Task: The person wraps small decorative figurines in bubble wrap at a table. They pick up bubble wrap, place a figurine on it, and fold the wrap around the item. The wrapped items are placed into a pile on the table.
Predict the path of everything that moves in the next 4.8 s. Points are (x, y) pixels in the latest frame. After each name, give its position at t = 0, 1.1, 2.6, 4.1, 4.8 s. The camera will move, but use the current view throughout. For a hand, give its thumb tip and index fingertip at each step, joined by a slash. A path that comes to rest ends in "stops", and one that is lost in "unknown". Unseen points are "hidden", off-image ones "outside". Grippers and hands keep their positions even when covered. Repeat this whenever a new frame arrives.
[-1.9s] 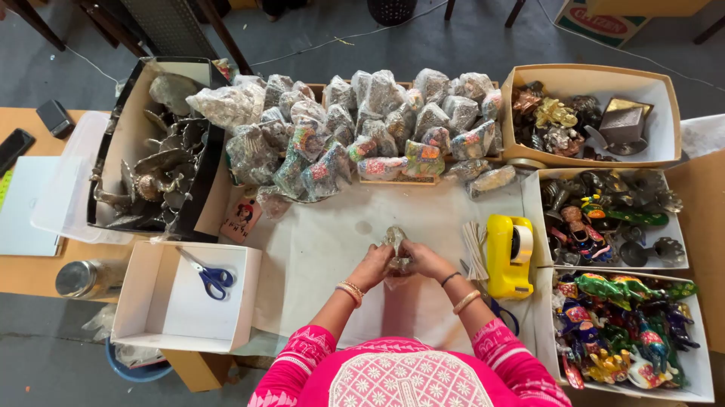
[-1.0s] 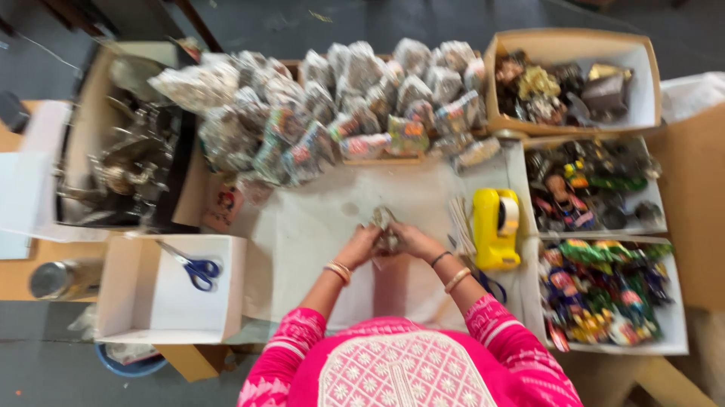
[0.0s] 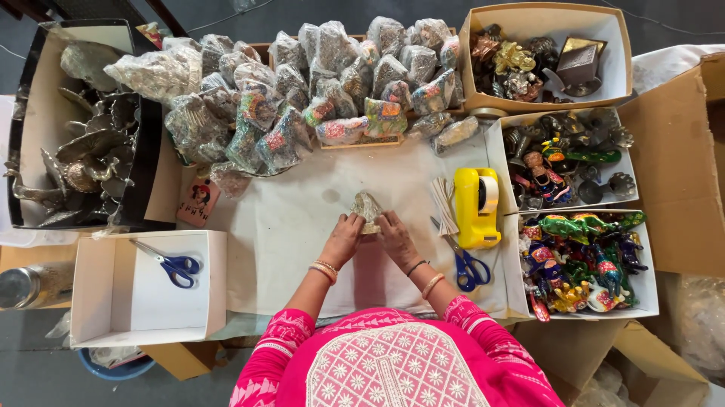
right hand: (380, 231)/(376, 221) (374, 235)/(376, 212) (407, 234)/(411, 221) (502, 233)/(514, 227) (495, 243)/(494, 243)

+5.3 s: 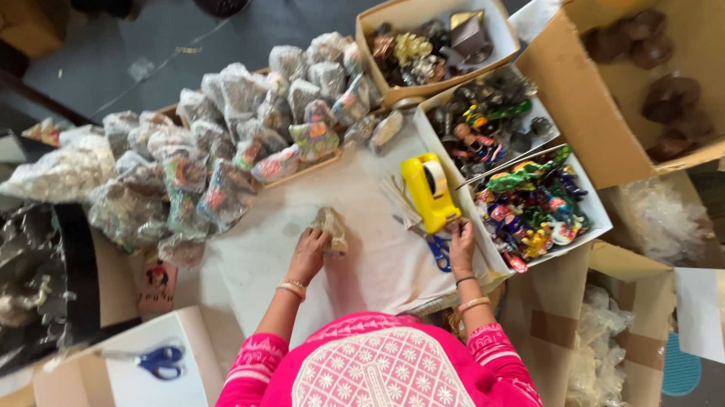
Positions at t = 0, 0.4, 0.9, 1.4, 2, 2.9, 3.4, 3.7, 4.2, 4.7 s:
right hand: (453, 221)/(454, 221) (450, 225)/(452, 226) (402, 233)/(406, 231) (327, 242)/(330, 238) (322, 239)/(316, 234) (336, 236)/(337, 231) (341, 246)/(339, 235) (336, 253)/(325, 235) (338, 245)/(326, 235) (339, 243)/(329, 234)

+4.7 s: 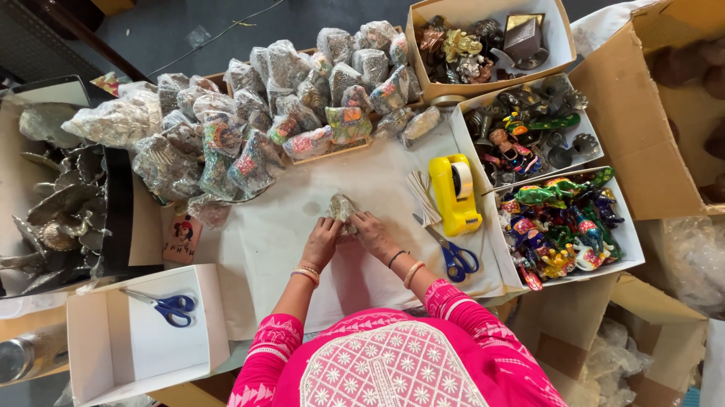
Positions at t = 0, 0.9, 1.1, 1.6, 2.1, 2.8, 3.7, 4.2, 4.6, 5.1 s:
small bubble-wrapped figurine: (342, 213) (347, 222) (346, 224) (319, 246) (316, 240) (312, 239) (228, 228) (227, 224) (225, 224) (237, 225)
left hand: (338, 235)/(343, 224) (340, 238)/(330, 233) (338, 238)/(324, 233) (309, 237)/(313, 229) (291, 248)/(289, 232) (321, 253)/(304, 230) (248, 236)/(227, 230) (244, 231)/(223, 224) (245, 234)/(219, 224) (253, 235)/(231, 226)
right hand: (358, 230)/(349, 219) (349, 254)/(343, 237) (345, 262)/(341, 240) (354, 250)/(351, 234) (344, 244)/(333, 222) (368, 220)/(365, 214) (371, 227)/(369, 220) stops

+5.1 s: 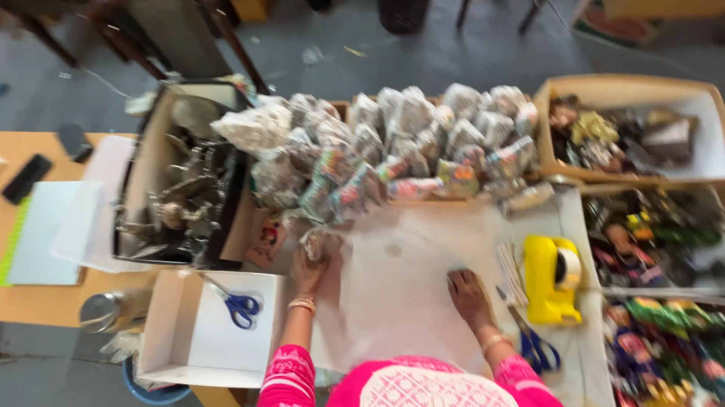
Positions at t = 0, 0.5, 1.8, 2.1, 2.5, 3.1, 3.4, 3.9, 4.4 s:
small bubble-wrapped figurine: (321, 244) (375, 245) (399, 212) stops
left hand: (329, 256)/(312, 241) (374, 259)/(364, 237) (389, 234)/(367, 222) (412, 274)/(399, 247) (441, 252)/(431, 219) (435, 292)/(441, 264) (409, 345)/(411, 313) (395, 366)/(396, 331) (393, 360)/(391, 326)
right hand: (450, 282)/(449, 274) (452, 282)/(452, 275) (453, 281)/(453, 274) (452, 281)/(452, 273) (451, 279)/(450, 271) (452, 281)/(454, 277) (456, 301)/(457, 284) (489, 353)/(490, 333) (488, 360)/(486, 341)

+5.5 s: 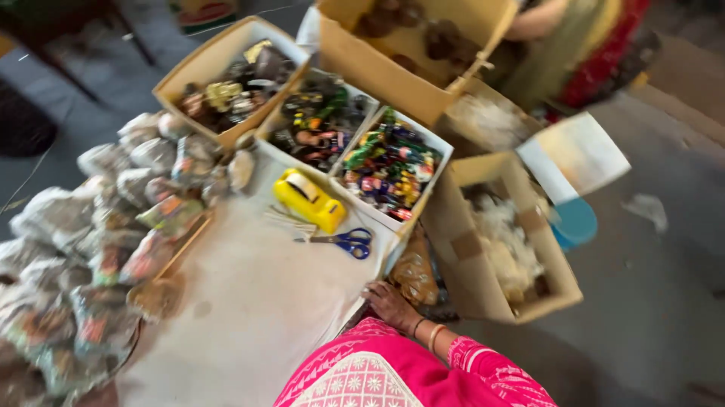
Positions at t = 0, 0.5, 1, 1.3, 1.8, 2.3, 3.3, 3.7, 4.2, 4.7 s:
bunch of bubble wrap pieces: (505, 243) (505, 243) (505, 243) (506, 208) (484, 217) (481, 239) (519, 187) (532, 188) (516, 188) (490, 197)
left hand: (149, 377)/(142, 373) (208, 324)/(209, 319) (248, 290)/(250, 286) (256, 283)/(259, 278) (269, 273)/(273, 267) (258, 288)/(262, 282) (440, 231)/(462, 212) (448, 240)/(457, 219) (436, 223)/(465, 196) (432, 226)/(435, 205)
right hand: (373, 303)/(363, 293) (457, 285)/(456, 276) (457, 264)/(480, 239) (477, 245)/(497, 236) (466, 252)/(483, 239) (424, 257)/(431, 237) (437, 251)/(443, 241) (480, 247)/(503, 242) (456, 234)/(470, 226) (437, 274)/(449, 260)

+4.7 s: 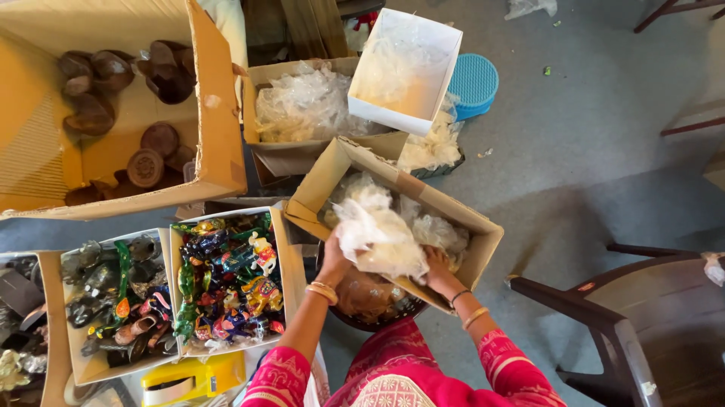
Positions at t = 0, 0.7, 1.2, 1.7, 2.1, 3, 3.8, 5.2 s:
bunch of bubble wrap pieces: (377, 234) (374, 248) (357, 238) (341, 215) (333, 225) (303, 288) outside outside
left hand: (367, 249)/(354, 225) (360, 271)/(351, 236) (341, 250)/(334, 231) (324, 221)/(314, 208) (312, 229)/(312, 217) (258, 318)/(277, 290) outside outside
right hand: (412, 269)/(413, 245) (401, 222)/(407, 208) (428, 225)/(425, 208) (381, 245)/(389, 217) (391, 234)/(387, 223) (402, 238)/(383, 244) outside outside

